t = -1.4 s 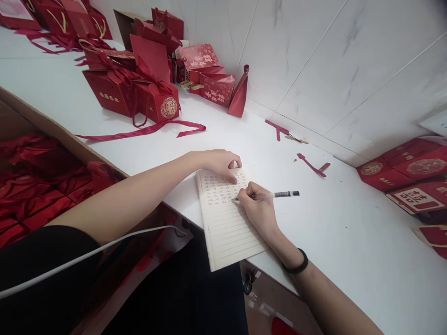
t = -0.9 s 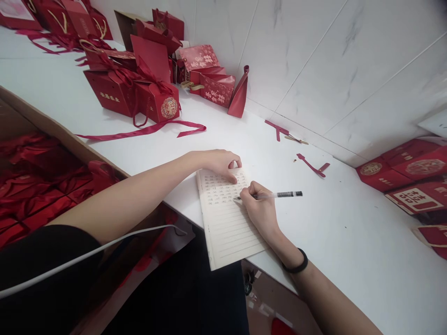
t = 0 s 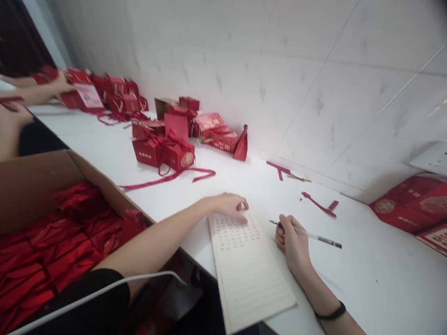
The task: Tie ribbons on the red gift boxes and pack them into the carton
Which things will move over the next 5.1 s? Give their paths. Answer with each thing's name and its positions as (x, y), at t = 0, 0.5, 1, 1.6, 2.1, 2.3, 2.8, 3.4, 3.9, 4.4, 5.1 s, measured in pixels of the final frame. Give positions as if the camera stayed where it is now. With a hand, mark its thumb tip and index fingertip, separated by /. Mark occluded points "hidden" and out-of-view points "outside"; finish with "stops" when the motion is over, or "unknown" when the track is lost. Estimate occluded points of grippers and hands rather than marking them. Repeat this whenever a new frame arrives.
red gift box with ribbon bow: (179, 154) (179, 153) (183, 153) (213, 151) (261, 201) (263, 208) (261, 235) (267, 234) (269, 235) stops
black and clear pen: (306, 234) (310, 234) (314, 236) (314, 244) (340, 257) (330, 250) (368, 279) outside stops
left hand: (248, 225)/(248, 210) (192, 159)/(184, 145) (185, 155)/(166, 145) (214, 170)/(198, 141) (245, 219)/(250, 181) (248, 221)/(254, 180) (248, 219)/(265, 200) (267, 205)/(264, 206) (267, 214)/(265, 217) stops
right hand: (279, 213)/(287, 231) (274, 212)/(281, 231) (271, 214)/(279, 230) (273, 211)/(272, 217) (295, 212)/(287, 217) (296, 215)/(293, 211) (295, 214)/(286, 201) (283, 219)/(285, 207) (285, 229)/(281, 229) (287, 228)/(282, 231) (302, 241)/(299, 248)

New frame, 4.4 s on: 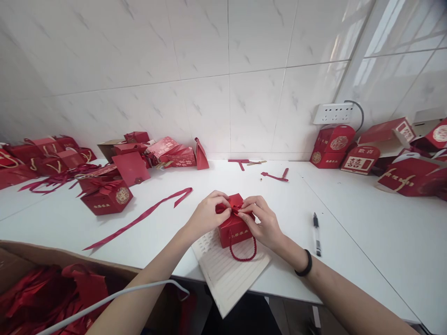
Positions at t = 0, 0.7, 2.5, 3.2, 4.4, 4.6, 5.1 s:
red gift box with ribbon bow: (234, 223) (235, 223) (235, 226) (225, 221) (229, 225) stops
left hand: (229, 209)/(231, 212) (228, 209)/(230, 212) (232, 215)/(233, 214) (227, 209)/(227, 210) (222, 215)/(222, 212) (223, 209)/(222, 210) (197, 199)/(199, 195)
right hand: (243, 211)/(240, 215) (253, 215)/(252, 222) unknown

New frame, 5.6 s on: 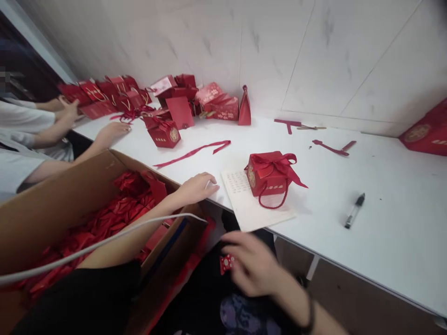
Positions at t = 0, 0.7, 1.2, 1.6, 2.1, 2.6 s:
small red patterned candy packet: (227, 263) (220, 269) (241, 198) (246, 207) (242, 216) (244, 219)
left hand: (218, 185)/(216, 183) (214, 187)/(216, 187) (227, 187)/(230, 190) (239, 203)/(231, 204) (238, 215)/(229, 221) (241, 217)/(235, 224)
right hand: (230, 247)/(222, 233) (227, 274)/(216, 261) (230, 205)/(243, 177) (241, 210)/(247, 199) (256, 207)/(242, 199) (256, 210)/(243, 202)

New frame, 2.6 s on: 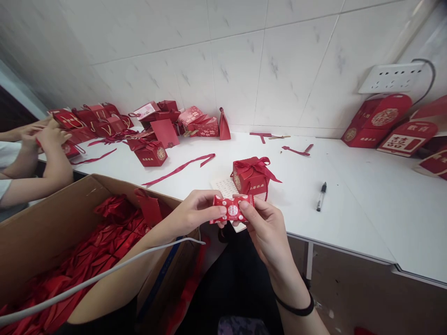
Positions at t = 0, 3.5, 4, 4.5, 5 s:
left hand: (231, 209)/(227, 218) (214, 191)/(218, 195) (212, 190)/(215, 196) (219, 173)/(221, 176) (241, 162)/(244, 166)

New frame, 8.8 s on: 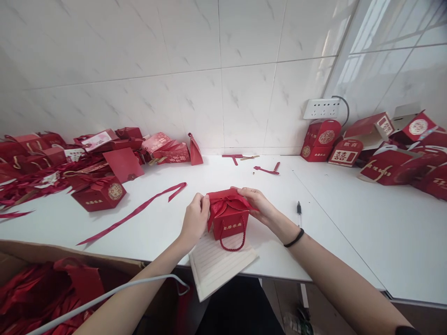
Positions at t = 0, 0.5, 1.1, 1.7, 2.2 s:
left hand: (208, 196)/(205, 208) (207, 197)/(204, 209) (226, 201)/(225, 199) (225, 201)/(225, 205) (226, 202)/(224, 204)
right hand: (236, 190)/(245, 199) (239, 194)/(247, 199) (241, 192)/(249, 203) (253, 215)/(256, 226) (260, 226)/(262, 228)

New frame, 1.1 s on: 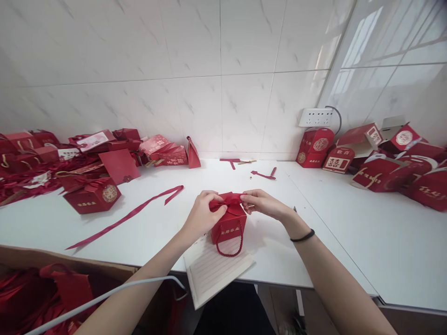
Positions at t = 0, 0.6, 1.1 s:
right hand: (239, 197)/(247, 207) (251, 219)/(254, 231) (257, 231)/(260, 232)

